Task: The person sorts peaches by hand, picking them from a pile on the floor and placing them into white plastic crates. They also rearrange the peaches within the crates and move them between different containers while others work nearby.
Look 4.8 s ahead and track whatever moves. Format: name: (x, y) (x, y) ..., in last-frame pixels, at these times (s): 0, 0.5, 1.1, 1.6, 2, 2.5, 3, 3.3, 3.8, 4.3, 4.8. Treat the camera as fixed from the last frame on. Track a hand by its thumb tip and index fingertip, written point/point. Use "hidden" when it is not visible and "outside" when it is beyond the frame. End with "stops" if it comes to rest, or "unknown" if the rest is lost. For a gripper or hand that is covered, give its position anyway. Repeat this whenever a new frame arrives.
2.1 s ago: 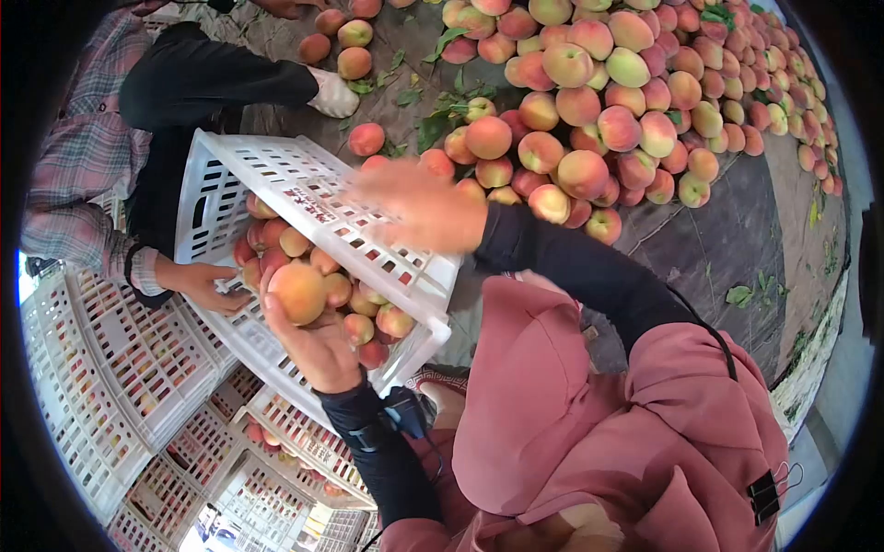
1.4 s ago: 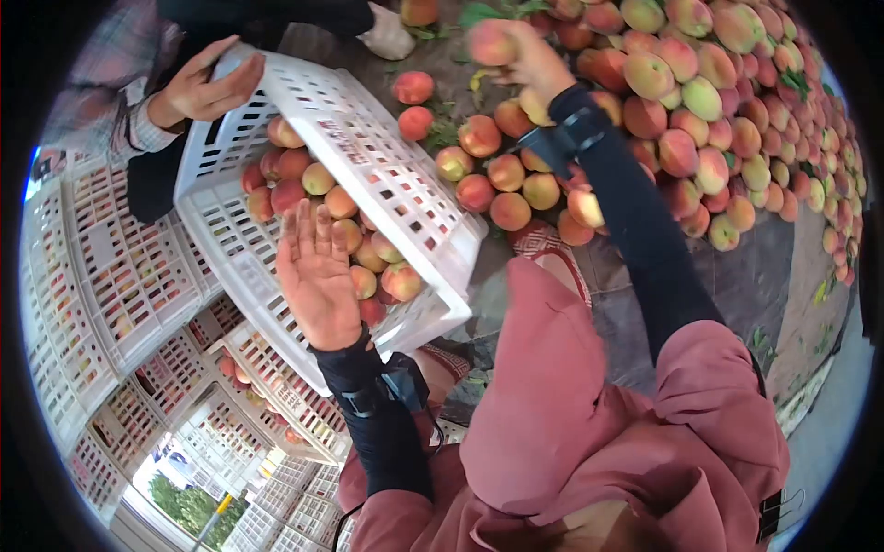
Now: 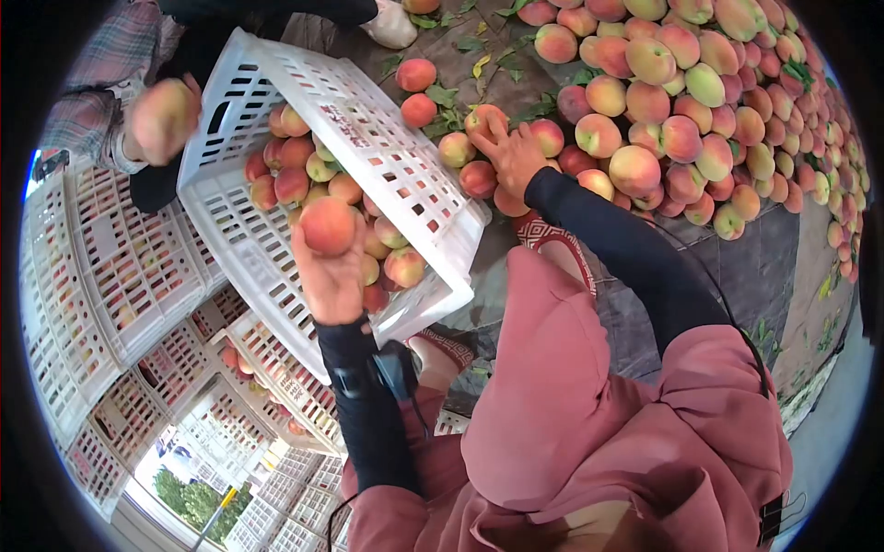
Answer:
yellow and red peach: (485, 123) (440, 91) hidden hidden hidden hidden hidden hidden hidden hidden hidden
yellow-green blushed peach: hidden (549, 137) (508, 106) (338, 251) hidden hidden hidden hidden hidden hidden hidden
yellow-green blushed peach: hidden hidden hidden (544, 175) (476, 136) (363, 232) hidden hidden hidden hidden hidden
red-orange peach: hidden hidden (482, 120) (482, 120) (482, 120) (482, 120) (480, 96) (327, 265) (354, 224) hidden hidden
small greenish peach: (457, 149) (457, 149) (457, 149) (457, 149) (457, 149) (457, 149) (457, 149) (454, 139) (448, 118) (382, 269) hidden
pale yellow peach: hidden hidden hidden (594, 188) (594, 188) (594, 188) (594, 188) (594, 188) (594, 188) (594, 188) (493, 110)
left hand: (293, 226)/(317, 207) (277, 241)/(302, 200) (265, 255)/(291, 223) (271, 312)/(285, 282) (246, 302)/(247, 274) (263, 277)/(268, 245) (320, 247)/(327, 208) (277, 279)/(301, 232) (362, 239)/(348, 205) (361, 273)/(362, 262) (371, 241)/(357, 202)
right hand: (499, 161)/(474, 131) (465, 75)/(445, 65) (484, 121)/(490, 95) (509, 206)/(491, 186) (486, 125)/(471, 110) (501, 118)/(501, 85) (467, 86)/(468, 87) (417, 128)/(402, 100) (443, 113)/(443, 102) (505, 149)/(504, 100) (514, 111)/(502, 87)

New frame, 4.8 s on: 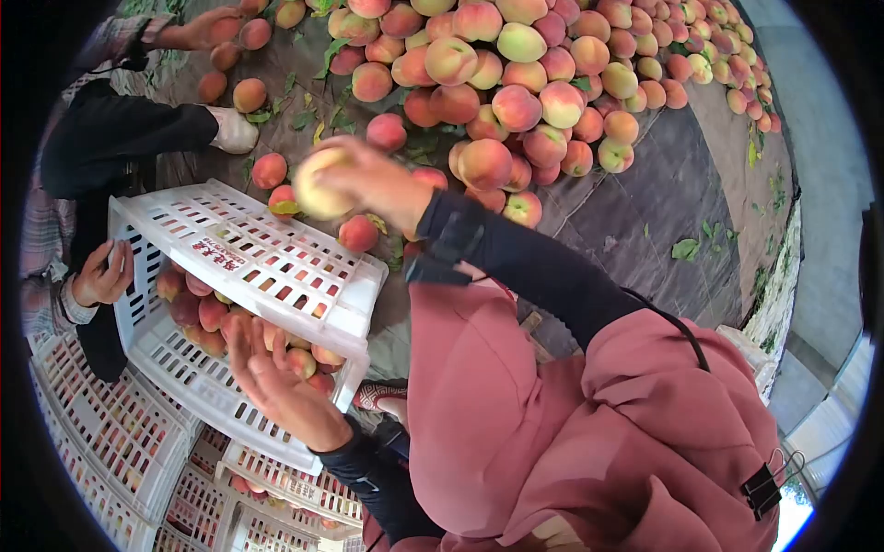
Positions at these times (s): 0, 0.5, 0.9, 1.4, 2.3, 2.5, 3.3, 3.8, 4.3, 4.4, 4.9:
pale yellow peach: (323, 184) (263, 369) hidden hidden hidden hidden hidden hidden hidden hidden hidden
dark purple-red peach: (387, 132) (360, 162) (318, 164) (287, 539) (418, 539) (423, 537) outside hidden hidden hidden hidden
pink-red peach: hidden hidden hidden hidden hidden hidden hidden hidden (455, 161) (414, 164) (359, 198)
left hand: (254, 355)/(237, 325) (253, 397)/(239, 385) (309, 361)/(280, 352) outside/(245, 547) (419, 547)/(407, 532) (426, 544)/(413, 530) outside outside (319, 390)/(311, 374) (327, 377)/(319, 362) (329, 377)/(320, 360)
right hand: (321, 186)/(311, 165) (375, 166)/(353, 138) (310, 154)/(309, 154) outside/(240, 509) (531, 200)/(504, 191) (564, 153)/(539, 147) (441, 370)/(427, 362) (562, 307)/(552, 285) (455, 192)/(472, 143) (417, 191)/(433, 143) (442, 140)/(431, 108)

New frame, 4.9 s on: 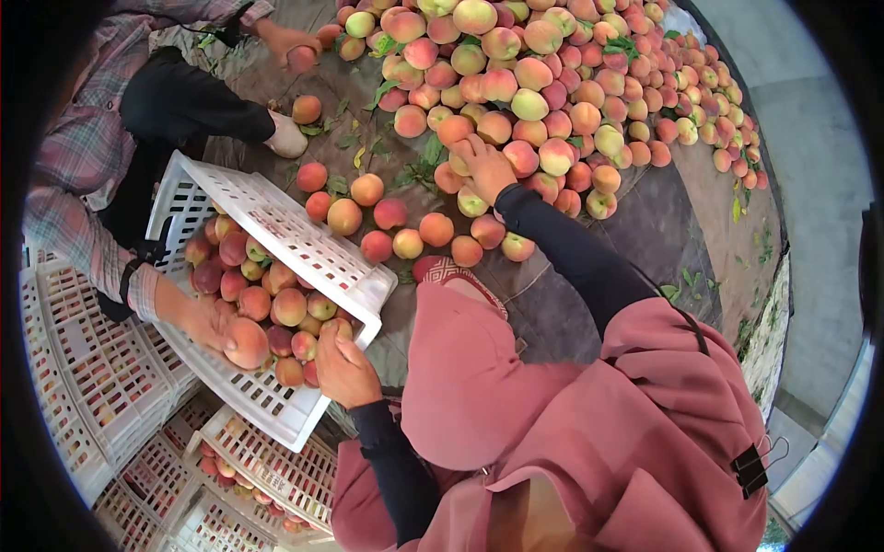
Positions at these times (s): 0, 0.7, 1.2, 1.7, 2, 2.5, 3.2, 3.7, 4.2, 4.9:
pale green peach: hidden (496, 126) (374, 182) (307, 338) (307, 338) (307, 338) (307, 338) hidden hidden hidden
pale yellow-green peach: hidden hidden hidden hidden (500, 87) (347, 175) (267, 329) stops
light green peach: hidden hidden hidden hidden hidden hidden (490, 112) (291, 313) (306, 303) (306, 303)
pink-orange peach: hidden hidden hidden hidden hidden hidden hidden hidden (485, 146) (376, 182)
left hand: (342, 338)/(335, 326) (282, 377)/(278, 372) (284, 383)/(279, 369) (287, 379)/(286, 366) (288, 379)/(285, 369) (286, 380)/(286, 369) (288, 380)/(289, 373) (286, 379)/(279, 369) (294, 379)/(292, 368) (226, 378)/(203, 381)
right hand: (461, 174)/(456, 147) (488, 139)/(479, 115) (350, 219)/(338, 188) (383, 260)/(367, 224) (503, 113)/(510, 80) (374, 142)/(359, 153) (467, 123)/(464, 103) (255, 326)/(234, 303) (483, 156)/(483, 127) (391, 159)/(379, 169)

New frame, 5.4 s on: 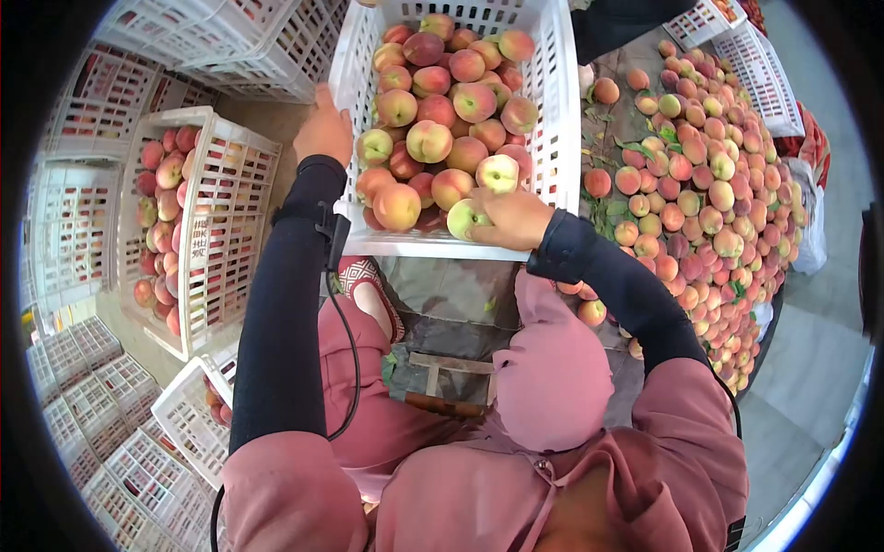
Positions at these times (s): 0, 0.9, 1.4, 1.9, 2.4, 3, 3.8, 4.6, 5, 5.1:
white plastic crate: (453, 121) (484, 128) (466, 124) (453, 112) (447, 104) (452, 119) stops
pink-orange peach: hidden hidden (631, 231) (611, 189) hidden hidden hidden hidden hidden hidden
golden peach with red side: (355, 4) (355, 4) (355, 4) (355, 4) (355, 4) (231, 44) (242, 482) (264, 400) (208, 434) (220, 455)
left hand: (343, 111)/(320, 86) (391, 188)/(428, 156) (372, 173)/(385, 138) (358, 151)/(371, 125) (367, 125)/(358, 100) (251, 41)/(188, 75) (230, 486)/(227, 481) (253, 396)/(261, 399) (202, 456)/(206, 436) (216, 477)/(215, 457)
right hand: (473, 226)/(475, 201) (625, 316)/(628, 308) (636, 221)/(650, 208) (607, 187)/(609, 176) (526, 171)/(536, 125) (524, 174)/(525, 155) (548, 202)/(542, 194) (622, 262)/(622, 239) (615, 245)/(615, 221) (602, 243)/(602, 213)

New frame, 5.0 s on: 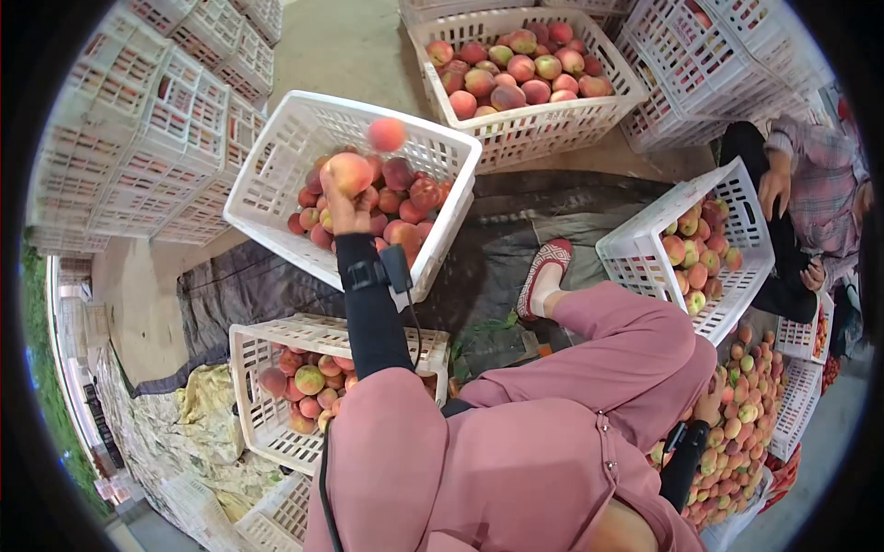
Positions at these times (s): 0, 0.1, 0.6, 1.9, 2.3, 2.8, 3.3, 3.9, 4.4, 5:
golden peach with red side: (347, 174) (333, 199) (577, 306) hidden hidden hidden hidden hidden hidden hidden
left hand: (323, 174)/(341, 172) (303, 202)/(329, 191) (556, 331)/(559, 274) (406, 246)/(417, 226) (416, 202)/(412, 182) (417, 188)/(405, 170) (369, 184)/(339, 166) (437, 233)/(428, 221) (416, 216)/(406, 204) (419, 228)/(407, 218)
right hand: (707, 379)/(715, 370) (725, 363)/(731, 353) (596, 287)/(567, 261) (671, 319)/(642, 292) (665, 325)/(635, 295) (666, 336)/(635, 301) (707, 371)/(694, 333) (624, 420)/(616, 420) (553, 486)/(545, 484) (597, 428)/(590, 426)

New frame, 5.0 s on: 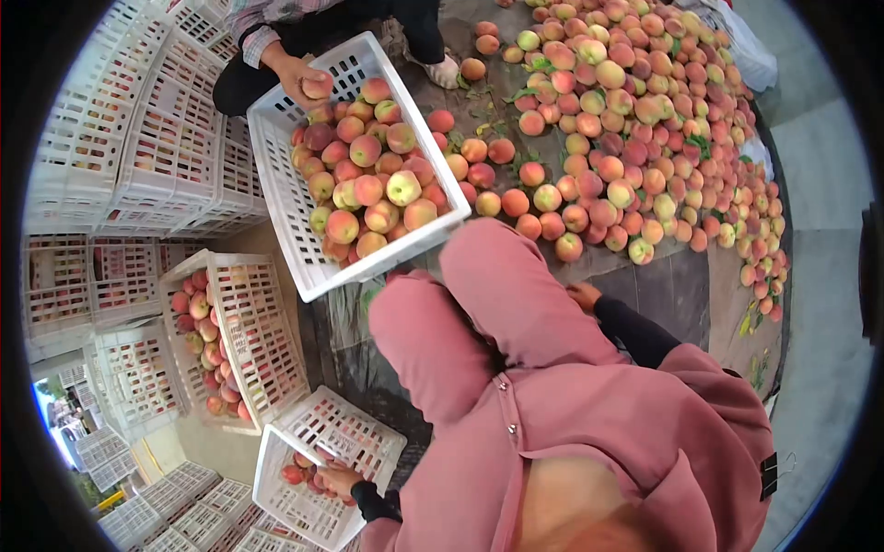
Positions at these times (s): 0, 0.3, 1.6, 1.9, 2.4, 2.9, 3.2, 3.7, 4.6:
white plastic crate: (359, 166) (359, 166) (359, 166) (355, 170) (357, 168) (352, 180) (355, 181) (368, 179) (356, 191)
left hand: (332, 462)/(325, 468) (297, 393)/(274, 396) (361, 209)/(358, 181) (319, 186)/(304, 161) (296, 264)/(276, 261) (305, 272)/(304, 274) (287, 232)/(277, 235) (277, 205)/(269, 206) (274, 212)/(256, 222)
right hand: (560, 294)/(559, 294) (553, 250)/(549, 250) (395, 118)/(388, 98) (401, 113)/(390, 97) (446, 190)/(433, 138) (483, 111)/(474, 101) (590, 57)/(576, 37) (577, 88)/(577, 74) (561, 82)/(564, 73)

